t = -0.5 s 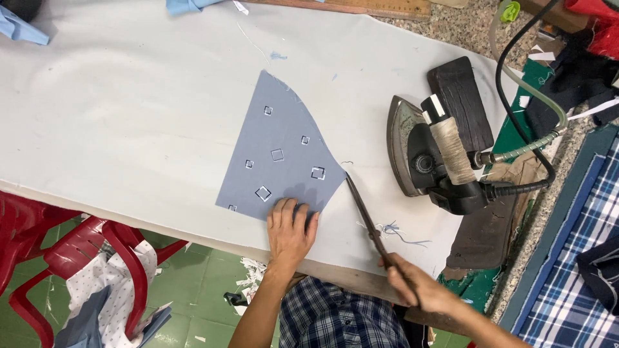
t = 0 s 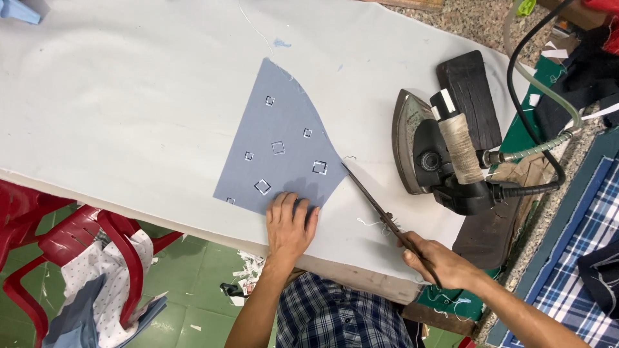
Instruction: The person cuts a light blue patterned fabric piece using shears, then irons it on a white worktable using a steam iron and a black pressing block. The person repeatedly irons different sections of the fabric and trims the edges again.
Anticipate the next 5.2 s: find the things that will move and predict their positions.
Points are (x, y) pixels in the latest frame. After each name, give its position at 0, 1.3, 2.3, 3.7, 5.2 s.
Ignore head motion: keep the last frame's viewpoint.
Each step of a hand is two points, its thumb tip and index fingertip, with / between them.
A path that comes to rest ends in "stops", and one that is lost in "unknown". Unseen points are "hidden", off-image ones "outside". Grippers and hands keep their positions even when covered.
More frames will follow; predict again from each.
large dark tailor's shears: (387, 219) (374, 212) (361, 204) (384, 238) (334, 246)
left hand: (316, 208)/(306, 201) (317, 206)/(307, 200) (316, 206)/(307, 199) (331, 205)/(316, 185) (312, 195)/(310, 154)
right hand: (402, 254)/(400, 256) (382, 250)/(387, 257) (365, 241)/(368, 247) (378, 283)/(378, 252) (317, 271)/(313, 278)

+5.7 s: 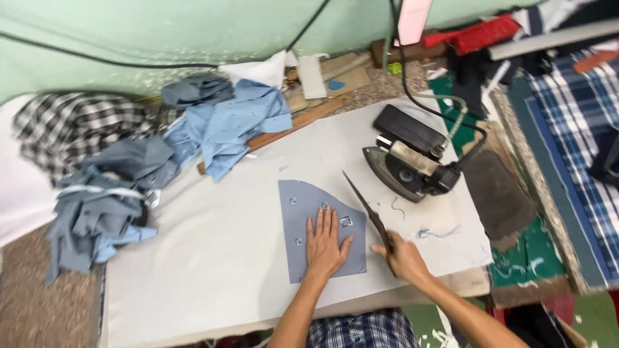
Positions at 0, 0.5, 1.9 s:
blue patterned fabric piece: (317, 232) (318, 232) (256, 238)
large dark tailor's shears: (373, 217) (347, 160) (347, 222)
left hand: (351, 235)/(334, 210) (299, 268)/(285, 259) (301, 238)/(286, 220)
right hand: (372, 247)/(384, 232) (357, 225)/(358, 202) (351, 260)/(364, 243)

